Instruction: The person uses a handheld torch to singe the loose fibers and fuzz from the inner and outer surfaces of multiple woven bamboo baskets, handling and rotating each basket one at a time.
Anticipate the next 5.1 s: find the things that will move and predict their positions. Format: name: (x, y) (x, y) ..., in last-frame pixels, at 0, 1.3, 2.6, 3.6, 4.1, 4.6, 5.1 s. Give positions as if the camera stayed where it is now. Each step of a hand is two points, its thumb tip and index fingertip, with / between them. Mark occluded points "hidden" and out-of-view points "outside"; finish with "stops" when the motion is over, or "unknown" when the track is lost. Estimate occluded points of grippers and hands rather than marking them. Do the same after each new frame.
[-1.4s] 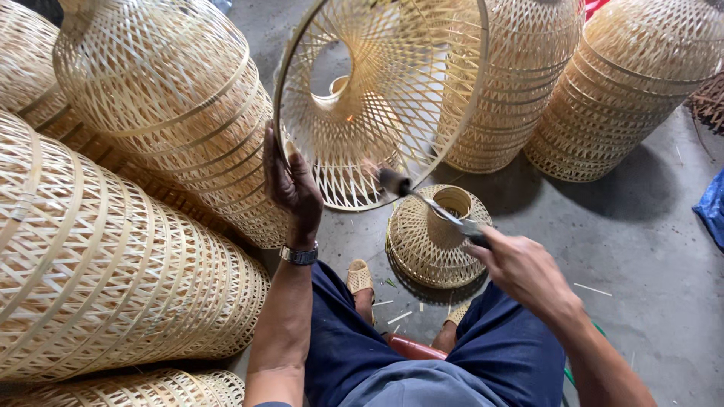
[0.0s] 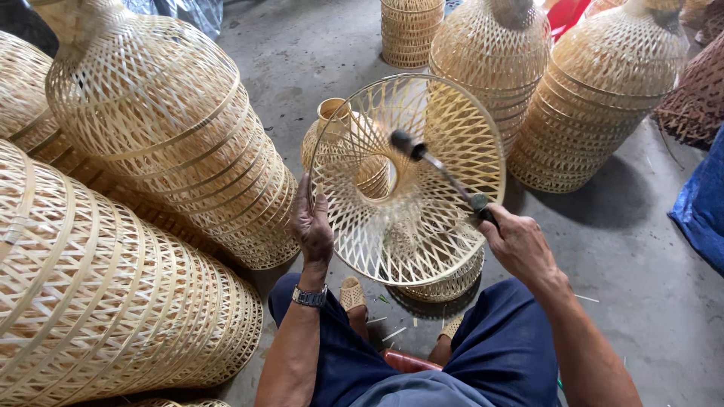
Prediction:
handheld gas torch: (449, 179) (421, 168) (399, 177) (372, 217) (448, 216) (403, 196) (394, 203)
woven bamboo funnel-shaped basket: (405, 181) (405, 168) (390, 139) (353, 126) (331, 123) (361, 138) (371, 144)
left hand: (319, 195)/(306, 174) (314, 197)/(297, 178) (298, 179)/(282, 154) (241, 179)/(216, 153) (237, 175)/(209, 149) (277, 184)/(253, 164) (290, 189)/(268, 166)
right hand: (482, 221)/(482, 210) (451, 212)/(453, 208) (448, 234)/(439, 217) (425, 245)/(421, 234) (479, 261)/(485, 251) (440, 235)/(449, 230) (437, 233)/(442, 224)

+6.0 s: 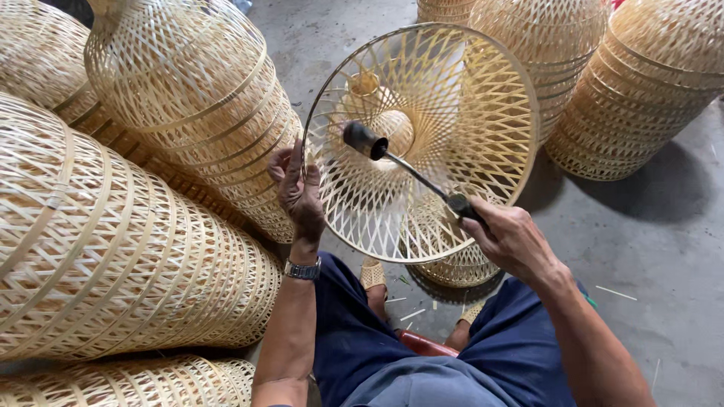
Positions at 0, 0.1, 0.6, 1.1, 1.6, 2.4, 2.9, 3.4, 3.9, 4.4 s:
handheld gas torch: (416, 175) (407, 189) (451, 163) (408, 125) (445, 118) (550, 168) (498, 190) (491, 224) (565, 244) (622, 199)
woven bamboo funnel-shaped basket: (416, 142) (420, 136) (403, 142) (430, 192) (458, 216) (363, 129) (355, 121) (357, 118) (341, 145) (401, 198)
left hand: (315, 166)/(299, 141) (315, 165)/(298, 140) (321, 169)/(305, 158) (415, 226)/(413, 205) (378, 213)/(376, 204) (345, 176)/(339, 167) (333, 170)/(329, 164) (298, 156)/(307, 157) (291, 150)/(304, 154) (345, 126)/(348, 135)
right hand: (464, 222)/(464, 205) (467, 228)/(462, 210) (496, 225)/(495, 201) (433, 187)/(433, 186) (466, 185)/(468, 188) (574, 232)/(581, 226) (527, 250)/(527, 234) (536, 279)/(531, 266) (611, 284)/(590, 289) (673, 244)/(650, 251)

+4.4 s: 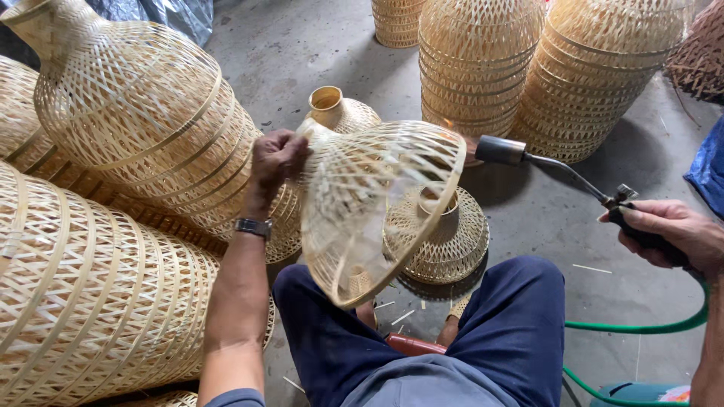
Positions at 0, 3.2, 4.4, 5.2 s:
handheld gas torch: (575, 176) (500, 126) (431, 183) (452, 157)
woven bamboo funnel-shaped basket: (371, 201) (327, 127) stops
left hand: (302, 137)/(306, 145) (309, 218)/(295, 198) (305, 221)/(294, 211) (303, 220)/(291, 209)
right hand: (625, 213)/(607, 223) (510, 178)/(520, 176) (450, 197)/(470, 197) (466, 168)/(487, 164)

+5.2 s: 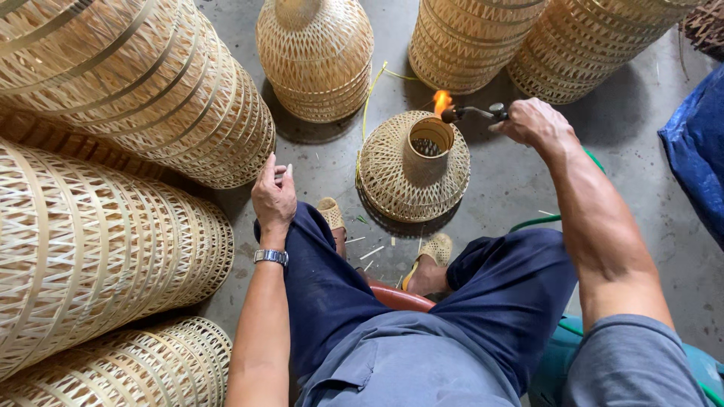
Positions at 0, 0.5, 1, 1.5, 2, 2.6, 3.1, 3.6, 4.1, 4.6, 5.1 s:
handheld gas torch: (477, 112) (438, 135) (492, 133) (480, 104) (490, 89) (495, 90) (532, 94) (509, 163) (438, 210) (447, 211) (472, 213)
woven bamboo funnel-shaped basket: (415, 163) (415, 163) (415, 163) (415, 163) (429, 175) (429, 181) (424, 161) (376, 80) (359, 87) (355, 101) (349, 100)
left hand: (289, 169)/(273, 152) (290, 167)/(275, 152) (300, 165)/(286, 148) (406, 184)/(403, 171) (434, 180)/(433, 179) (431, 183)/(432, 185) (414, 155)/(416, 156) (316, 114)/(319, 110) (287, 137)/(295, 122) (285, 141)/(300, 131) (284, 135)/(287, 120)
right hand: (492, 129)/(516, 128) (450, 148)/(469, 140) (506, 149)/(528, 148) (500, 134)/(510, 131) (512, 137)/(518, 123) (512, 135)/(517, 128) (545, 148)/(551, 140) (561, 227)/(560, 220) (485, 267)/(485, 242) (484, 273)/(483, 254) (508, 265)/(508, 254)

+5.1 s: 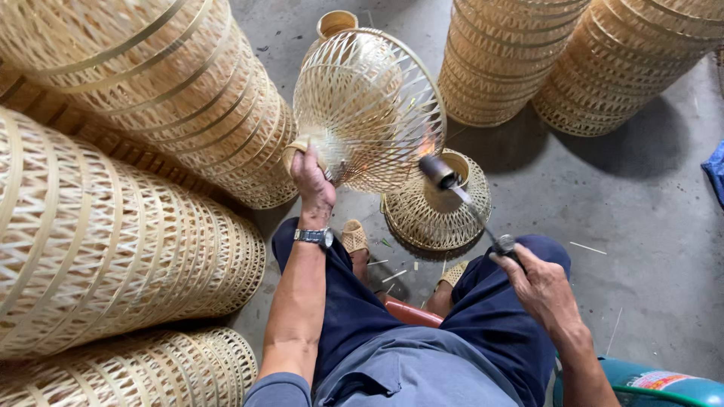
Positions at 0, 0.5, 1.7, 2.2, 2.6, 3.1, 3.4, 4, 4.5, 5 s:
handheld gas torch: (472, 209) (487, 202) (490, 195) (483, 202) (465, 208) (481, 198) (488, 203) (493, 207) (471, 205) (495, 212)
woven bamboo funnel-shaped basket: (365, 113) (368, 109) (374, 125) (371, 124) (376, 123) (379, 124) (379, 123) (384, 108) (382, 117) (372, 113)
left hand: (311, 141)/(314, 131) (311, 143)/(314, 132) (310, 149)/(318, 139) (306, 150)/(317, 141) (313, 151)/(326, 140) (338, 151)/(340, 140) (329, 150)/(333, 139) (321, 147)/(331, 139) (331, 151)/(337, 138) (324, 151)/(326, 136)
right hand: (505, 255)/(507, 247) (503, 255)/(504, 241) (513, 251)/(513, 237) (515, 250)/(515, 237) (497, 261)/(494, 250) (507, 255)/(509, 244) (505, 259)/(504, 243) (520, 259)/(516, 262) (498, 259)/(499, 248) (523, 260)/(522, 249)

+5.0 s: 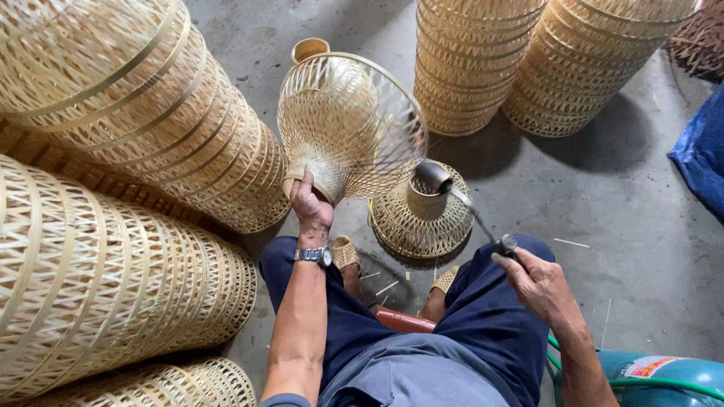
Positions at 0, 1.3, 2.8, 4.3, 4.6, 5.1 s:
handheld gas torch: (473, 213) (431, 218) (485, 187) (501, 169) (480, 162) (502, 144)
left hand: (306, 170)/(307, 156) (317, 172)/(317, 159) (325, 173)/(320, 157) (343, 198)/(345, 193) (345, 193)/(356, 182) (346, 195)/(352, 181)
right hand: (504, 255)/(502, 245) (471, 263)/(468, 251) (503, 236)/(511, 234) (525, 219)/(524, 222) (517, 210)/(520, 224) (532, 190)/(537, 190)

